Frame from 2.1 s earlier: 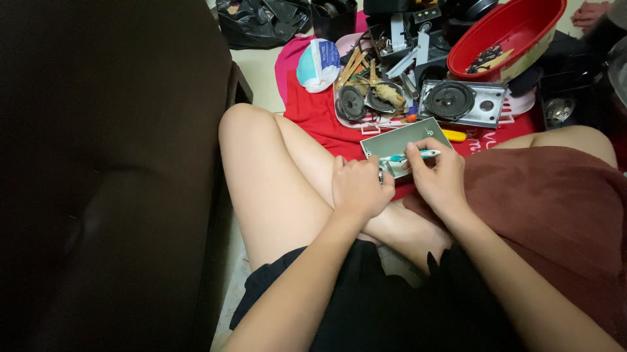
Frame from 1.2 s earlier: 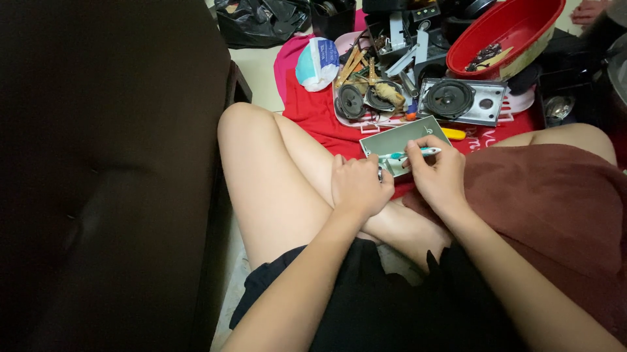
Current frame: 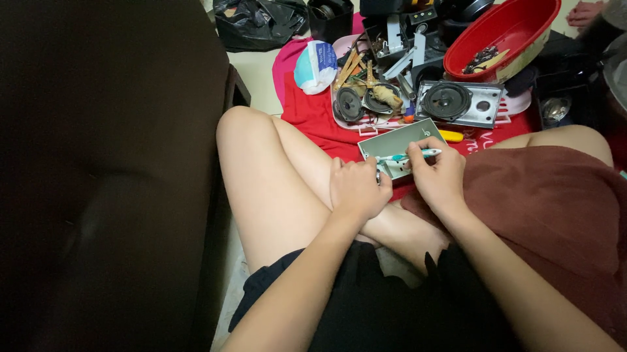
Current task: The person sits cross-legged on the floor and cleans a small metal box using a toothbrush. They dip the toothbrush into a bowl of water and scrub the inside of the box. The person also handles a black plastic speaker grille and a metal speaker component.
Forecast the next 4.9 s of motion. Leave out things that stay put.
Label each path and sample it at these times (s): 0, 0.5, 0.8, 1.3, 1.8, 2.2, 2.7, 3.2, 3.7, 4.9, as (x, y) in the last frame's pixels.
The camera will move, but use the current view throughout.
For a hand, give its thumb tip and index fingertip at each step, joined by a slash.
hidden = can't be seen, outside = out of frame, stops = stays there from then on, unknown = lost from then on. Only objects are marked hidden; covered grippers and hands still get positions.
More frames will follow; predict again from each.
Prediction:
white and teal toothbrush: (408, 155) (418, 155) (406, 163) (420, 157) (415, 159) (414, 160) (414, 159) (422, 158) (407, 165) (409, 165)
right hand: (413, 148)/(408, 153) (426, 141)/(416, 150) (403, 150)/(398, 160) (420, 138)/(413, 158) (413, 141)/(407, 161) (407, 144)/(402, 161) (409, 138)/(402, 160) (418, 133)/(405, 158) (400, 142)/(394, 164) (404, 140)/(395, 165)

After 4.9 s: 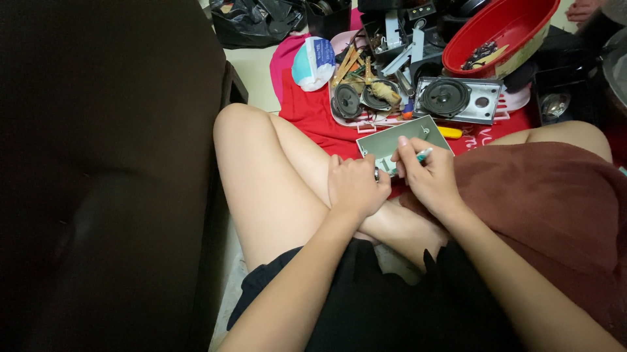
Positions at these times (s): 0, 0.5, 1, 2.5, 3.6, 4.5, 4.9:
white and teal toothbrush: (408, 163) (405, 163) (405, 159) (417, 159) (398, 169) (414, 173) (411, 175)
left hand: (379, 175)/(369, 174) (381, 175)/(369, 173) (379, 173)/(369, 174) (379, 174)/(368, 174) (377, 185)/(367, 186) (277, 181)/(279, 168) (315, 161)/(315, 149)
right hand: (402, 138)/(394, 163) (400, 139)/(392, 165) (405, 137)/(392, 147) (429, 128)/(403, 147) (398, 146)/(389, 166) (415, 155)/(403, 172) (406, 161)/(401, 179)

